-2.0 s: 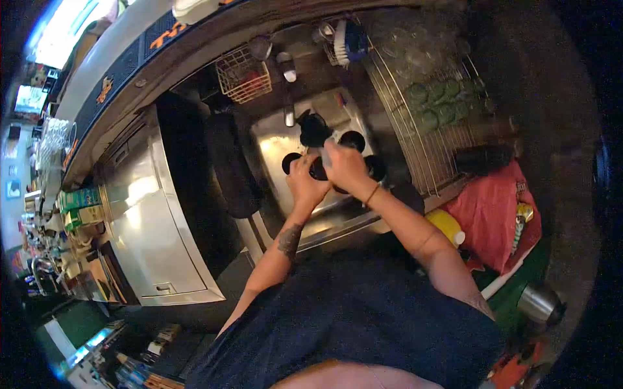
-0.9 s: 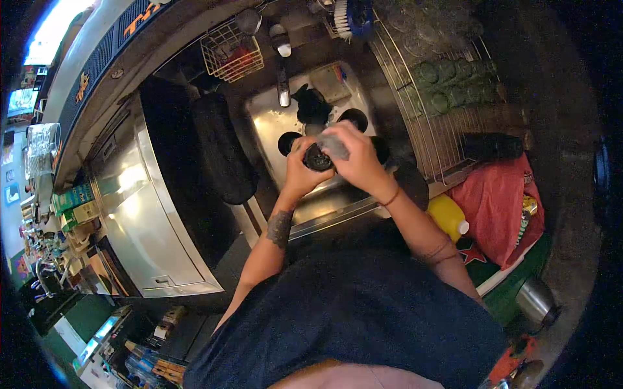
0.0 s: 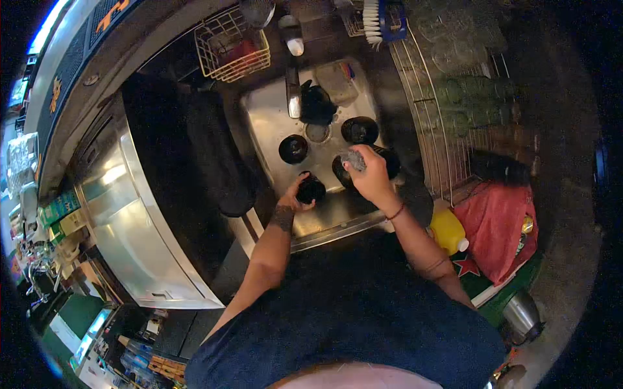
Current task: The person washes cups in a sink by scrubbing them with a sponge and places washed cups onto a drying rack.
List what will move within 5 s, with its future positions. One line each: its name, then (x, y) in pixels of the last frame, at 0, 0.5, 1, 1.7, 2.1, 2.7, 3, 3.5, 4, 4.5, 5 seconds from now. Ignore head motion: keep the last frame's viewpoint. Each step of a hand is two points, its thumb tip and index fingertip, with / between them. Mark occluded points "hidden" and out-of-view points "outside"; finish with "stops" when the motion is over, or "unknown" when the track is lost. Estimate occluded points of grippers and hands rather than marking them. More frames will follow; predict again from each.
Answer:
grey sponge: (353, 160) (351, 114) (348, 145) (359, 155) (314, 170) (331, 177) (326, 196) (333, 186) (337, 181) (338, 176) (340, 186)
black cup: (311, 191) (300, 181) (297, 184) (297, 184) (297, 184) (297, 184) (297, 184) (297, 184) (297, 184) (297, 184) hidden
black cup: (293, 149) (293, 149) (295, 149) (299, 174) (306, 188) (312, 182) (306, 176) (328, 191) (329, 187) (325, 182) (327, 182)
left hand: (307, 173)/(312, 181) (284, 164)/(292, 171) (305, 159)/(284, 139) (307, 173)/(295, 165) (311, 190)/(319, 186) (322, 194)/(317, 176) (319, 189)/(314, 172) (335, 197)/(318, 176) (337, 194)/(323, 170) (338, 191)/(325, 170) (347, 195)/(331, 168)
right hand: (346, 161)/(353, 148) (346, 119)/(349, 106) (338, 150)/(346, 136) (348, 163)/(353, 149) (316, 173)/(315, 155) (328, 177)/(324, 161) (323, 200)/(322, 185) (323, 190)/(330, 181) (326, 189)/(332, 182) (326, 178)/(338, 173) (339, 180)/(345, 177)

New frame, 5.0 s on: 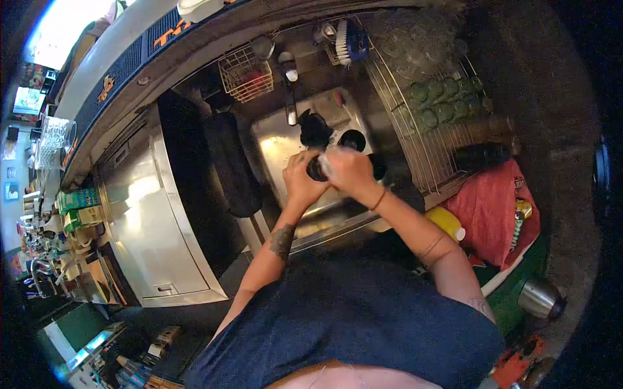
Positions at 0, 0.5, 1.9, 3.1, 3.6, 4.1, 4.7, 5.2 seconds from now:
grey sponge: (325, 163) (317, 166) (311, 185) hidden hidden (314, 134) (314, 145) (315, 161)
black cup: (317, 168) (312, 169) (312, 183) (304, 200) (304, 200) (304, 200) (304, 200) hidden
black cup: (296, 169) (296, 169) (296, 169) (301, 171) (294, 174) (289, 172) (297, 158) (310, 166)
left hand: (333, 175)/(319, 154) (329, 171)/(317, 154) (295, 171)/(301, 166) (308, 163)/(295, 161) (294, 171)/(297, 165) (285, 163)/(292, 169) (303, 160)/(308, 157) (321, 173)/(306, 151)
right hand: (324, 158)/(328, 156) (318, 162)/(321, 159) (304, 188)/(305, 183) (325, 108)/(329, 97) (323, 111)/(327, 109) (310, 140)/(315, 126) (305, 143)/(306, 132) (320, 171)/(317, 156)

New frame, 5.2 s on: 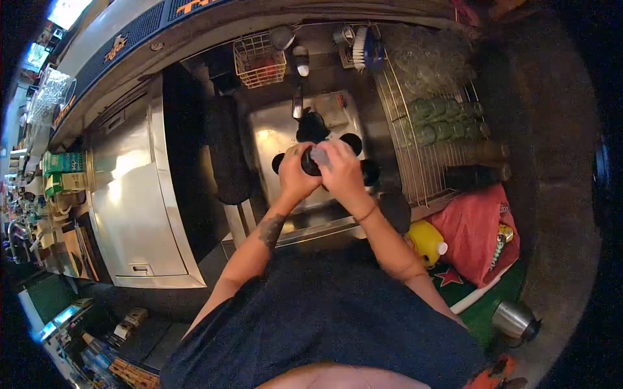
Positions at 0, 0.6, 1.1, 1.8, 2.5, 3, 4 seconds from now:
grey sponge: (319, 156) (309, 169) (313, 169) (311, 170) (313, 161) (319, 157) (318, 176)
left hand: (321, 169)/(310, 145) (318, 167)/(310, 147) (324, 171)/(318, 150) (327, 171)/(319, 151) (328, 174)/(317, 152) (327, 175)/(320, 150) (302, 166)/(298, 143)
right hand: (323, 166)/(323, 151) (321, 174)/(312, 161) (327, 170)/(321, 158) (327, 174)/(317, 160) (327, 174)/(317, 161) (330, 166)/(319, 154) (320, 189)/(314, 172)

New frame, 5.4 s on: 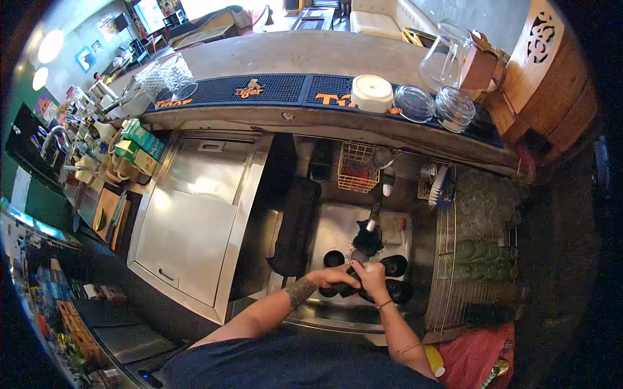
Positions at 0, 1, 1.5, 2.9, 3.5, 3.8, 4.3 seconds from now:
grey sponge: (356, 267) (356, 265) (372, 269) hidden (368, 254) (382, 260) (372, 272)
black cup: (348, 282) (337, 278) (324, 278) (328, 287) stops
black cup: (334, 260) (334, 260) (334, 260) (333, 263) (350, 263) (365, 260) (361, 267)
left hand: (360, 284)/(364, 277) (338, 288)/(340, 272) (328, 289)/(324, 276) (341, 249)/(344, 256) (359, 257)/(357, 260) (375, 271)/(373, 258) (372, 279)/(370, 258)
right hand: (354, 263)/(361, 271) (347, 266)/(352, 263) (363, 268)/(366, 265) (390, 217)/(394, 213) (362, 255)/(369, 246) (381, 263)/(382, 255) (375, 277)/(378, 264)

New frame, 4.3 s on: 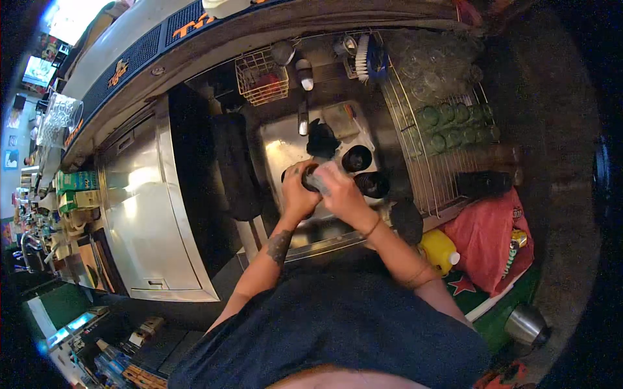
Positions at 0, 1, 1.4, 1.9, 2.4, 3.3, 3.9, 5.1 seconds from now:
grey sponge: (319, 181) (318, 190) (327, 172) (326, 171) (320, 180) (332, 172) (321, 176) (327, 166)
black cup: (311, 178) (311, 182) (320, 185) (320, 183) (319, 186) (316, 182) (304, 189) (323, 197)
left hand: (327, 187)/(314, 165) (327, 190)/(317, 170) (331, 189)/(322, 168) (334, 192)/(322, 167) (332, 192)/(323, 168) (328, 191)/(325, 174) (309, 183)/(316, 181) (318, 193)/(325, 189)
right hand: (326, 185)/(322, 169) (324, 192)/(320, 177) (328, 184)/(324, 171) (330, 183)/(325, 172) (325, 190)/(321, 179) (327, 172)/(327, 162) (322, 179)/(318, 174) (324, 179)/(324, 158)

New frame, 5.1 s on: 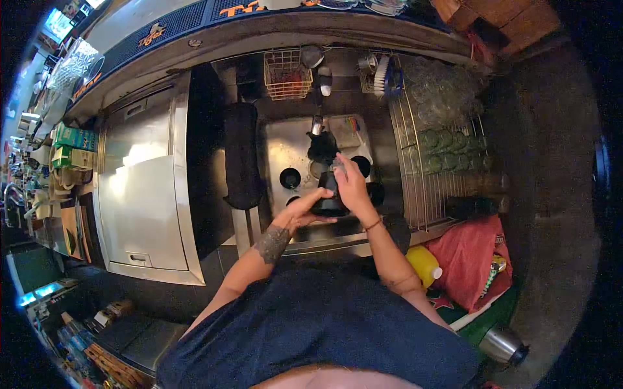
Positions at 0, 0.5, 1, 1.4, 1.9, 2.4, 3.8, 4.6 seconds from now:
grey sponge: (338, 165) (333, 172) (334, 172) (332, 182) (344, 176) (324, 164) (321, 148) (325, 176)
black cup: (329, 193) (325, 183) (329, 189) (319, 186) (300, 210) stops
black cup: (290, 178) (290, 178) (290, 178) (290, 178) (290, 178) (290, 178) (309, 156) (314, 176)
left hand: (326, 189)/(331, 187) (335, 194)/(323, 170) (333, 189)/(324, 175) (328, 193)/(320, 175) (299, 192)/(306, 200) (286, 200)/(297, 210) (322, 165)/(314, 150) (327, 180)/(317, 165)
right hand: (333, 176)/(336, 158) (332, 176)/(337, 168) (330, 177)/(335, 175) (325, 183)/(330, 180) (336, 172)/(342, 169) (318, 168)/(324, 156) (316, 151)/(317, 144) (325, 178)/(326, 177)

